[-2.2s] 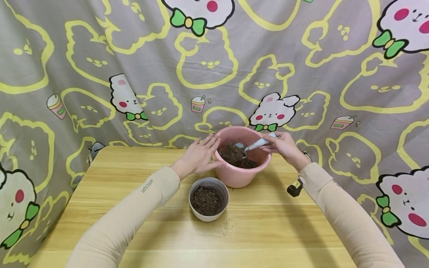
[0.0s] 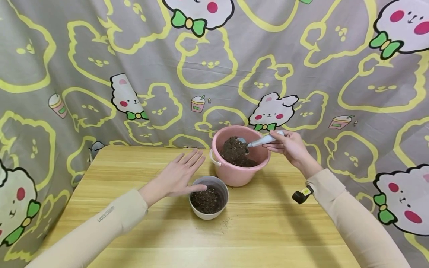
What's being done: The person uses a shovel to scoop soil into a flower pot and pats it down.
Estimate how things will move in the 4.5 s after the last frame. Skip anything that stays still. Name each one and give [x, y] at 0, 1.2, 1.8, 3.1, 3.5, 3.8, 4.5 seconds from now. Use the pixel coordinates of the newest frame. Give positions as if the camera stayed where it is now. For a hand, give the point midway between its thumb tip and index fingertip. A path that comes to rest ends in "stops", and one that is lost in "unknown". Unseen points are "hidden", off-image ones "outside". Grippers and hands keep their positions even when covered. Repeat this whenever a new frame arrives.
small light blue shovel: [250, 146] [234, 170] [232, 173] [230, 174] [232, 175] [235, 166] [247, 139]
left hand: [206, 173] [198, 193] [198, 193] unknown
right hand: [270, 133] [249, 155] [246, 159] [242, 172] [244, 171] [251, 159] [265, 130]

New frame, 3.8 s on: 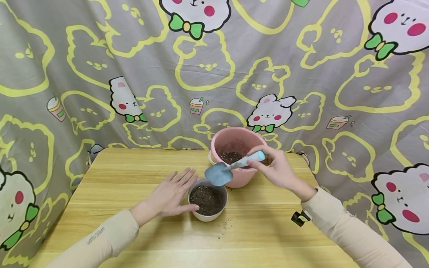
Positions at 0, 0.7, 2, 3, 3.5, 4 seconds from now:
small light blue shovel: [233, 167] [245, 140] [244, 146] [236, 151] [237, 154] [241, 156]
left hand: [198, 192] [211, 163] [223, 152] [223, 152] unknown
right hand: [249, 160] [262, 131] [248, 138] [239, 143] [245, 145] [252, 144]

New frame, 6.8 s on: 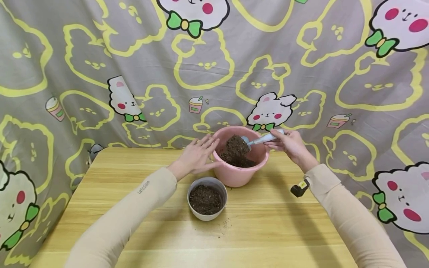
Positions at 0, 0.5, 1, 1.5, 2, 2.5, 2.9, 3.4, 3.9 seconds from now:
small light blue shovel: [251, 144] [252, 144] [246, 147] [234, 162] [231, 175] [231, 179] [229, 177] [230, 171] [230, 173]
left hand: [221, 151] [209, 162] [200, 186] [197, 195] stops
right hand: [272, 131] [273, 131] [266, 134] [254, 147] [248, 159] [243, 167] [241, 168] [243, 168] [245, 168]

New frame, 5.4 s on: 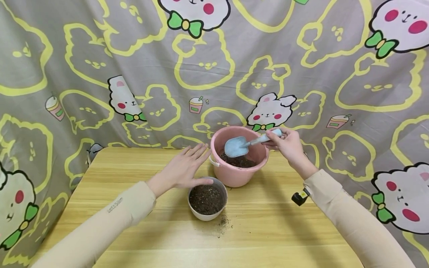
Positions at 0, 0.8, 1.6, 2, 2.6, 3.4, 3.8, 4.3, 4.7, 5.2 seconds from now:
small light blue shovel: [251, 144] [247, 143] [245, 145] [241, 150] [237, 154] [239, 156] [242, 153] [246, 149] [248, 147] [249, 146]
left hand: [212, 165] [221, 150] stops
right hand: [267, 132] [258, 133] [251, 137] [247, 141] [242, 145] [250, 143] [256, 140] [264, 137] [267, 135] [268, 135]

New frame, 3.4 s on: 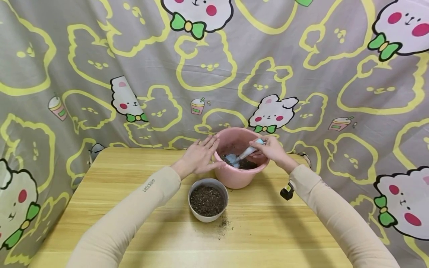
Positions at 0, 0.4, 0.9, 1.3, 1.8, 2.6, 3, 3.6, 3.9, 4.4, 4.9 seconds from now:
small light blue shovel: [240, 157] [244, 154] [248, 150] [249, 148] [250, 147] [252, 149] [246, 159] [238, 174] stops
right hand: [251, 144] [257, 142] [265, 138] [269, 137] [269, 136] [273, 136] [268, 146] [254, 161] [252, 163] [247, 166] [246, 166]

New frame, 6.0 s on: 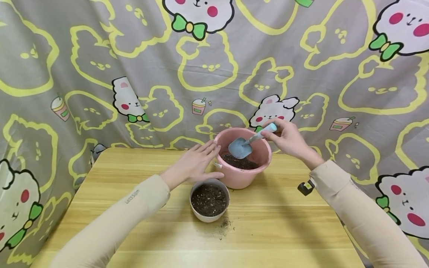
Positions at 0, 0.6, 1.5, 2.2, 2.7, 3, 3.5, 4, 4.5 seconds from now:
small light blue shovel: [250, 141] [252, 142] [245, 156] [242, 158] [242, 159] [243, 158] [244, 155] [248, 150] [251, 148]
left hand: [222, 161] [225, 154] [227, 153] unknown
right hand: [263, 131] [257, 135] [249, 147] [247, 147] [251, 144] [254, 142] [259, 140] [266, 136] [270, 135]

